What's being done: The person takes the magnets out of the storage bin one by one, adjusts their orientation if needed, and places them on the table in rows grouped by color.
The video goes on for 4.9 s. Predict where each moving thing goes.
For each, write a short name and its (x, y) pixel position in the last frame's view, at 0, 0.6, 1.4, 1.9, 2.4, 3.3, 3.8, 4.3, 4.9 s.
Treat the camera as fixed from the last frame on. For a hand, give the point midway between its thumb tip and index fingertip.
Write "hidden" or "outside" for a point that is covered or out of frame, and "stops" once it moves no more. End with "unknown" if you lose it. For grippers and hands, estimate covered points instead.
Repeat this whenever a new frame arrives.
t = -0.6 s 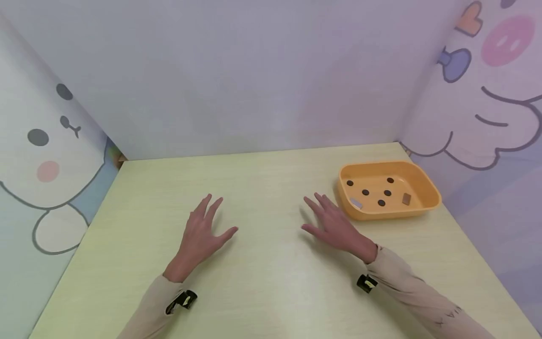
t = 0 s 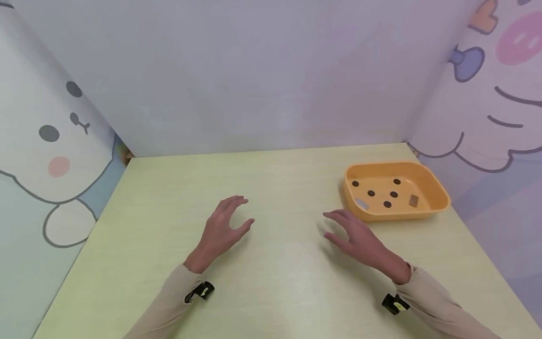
left hand: (248, 213) (271, 213) (301, 210) (324, 211) (339, 210) (363, 213) stops
right hand: (326, 227) (359, 234) (393, 230) (412, 222) (420, 213) (418, 202) (406, 200) (392, 202) (382, 203)

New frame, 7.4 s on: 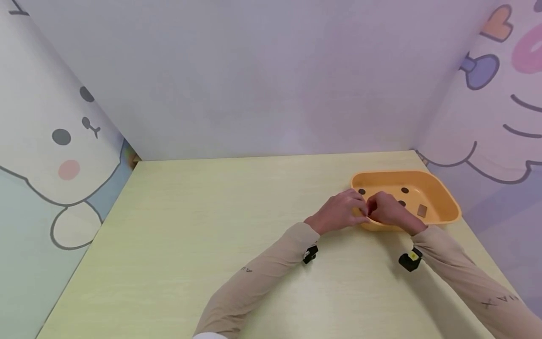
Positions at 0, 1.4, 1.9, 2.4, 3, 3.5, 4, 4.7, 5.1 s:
silver rectangular magnet: hidden (378, 210) (383, 213) (388, 216) (385, 224) (383, 229) (380, 234) (381, 240) (380, 242)
right hand: (369, 217) (388, 207) (392, 211) (397, 214) (395, 223) (393, 228) (388, 232) (391, 238) (390, 241)

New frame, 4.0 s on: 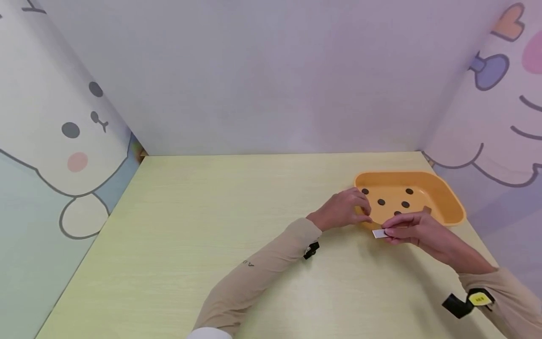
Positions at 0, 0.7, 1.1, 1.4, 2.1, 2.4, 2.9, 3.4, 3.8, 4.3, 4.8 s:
silver rectangular magnet: (381, 234) (382, 240) (381, 242) (381, 243) (382, 247) (380, 247) stops
right hand: (389, 233) (392, 238) (391, 241) (391, 242) (393, 247) (392, 247) (390, 247) stops

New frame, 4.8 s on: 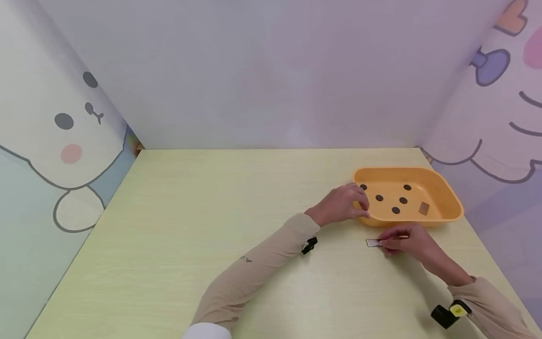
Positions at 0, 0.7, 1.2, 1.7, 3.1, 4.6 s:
right hand: (385, 244) (397, 239) (405, 235) (417, 225) (433, 205) (427, 208)

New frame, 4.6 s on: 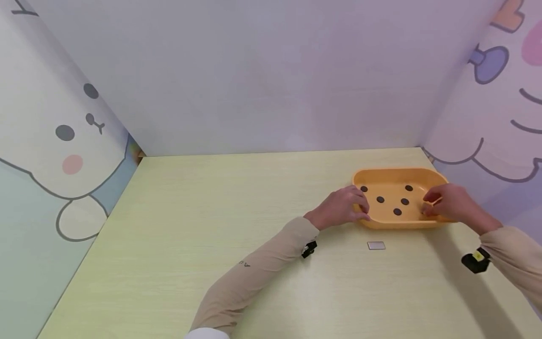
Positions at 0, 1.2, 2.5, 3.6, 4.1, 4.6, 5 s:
right hand: (429, 209) (429, 210) (433, 212) (436, 201) (442, 202) (447, 208) (446, 212)

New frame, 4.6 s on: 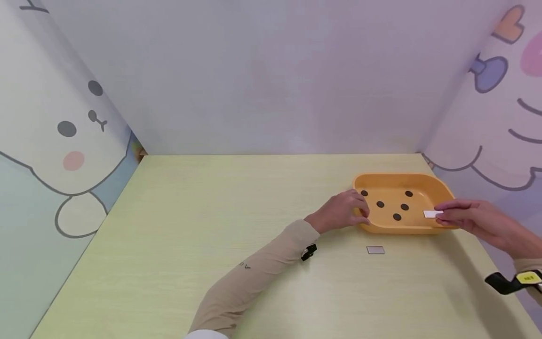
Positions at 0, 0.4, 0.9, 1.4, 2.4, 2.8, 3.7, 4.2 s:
silver rectangular magnet: (432, 214) (430, 217) (430, 222) (428, 226) (424, 236) (424, 237) (420, 245) (415, 248)
right hand: (447, 214) (445, 217) (443, 220) (443, 225) (439, 234) (438, 236) (433, 245) (428, 248)

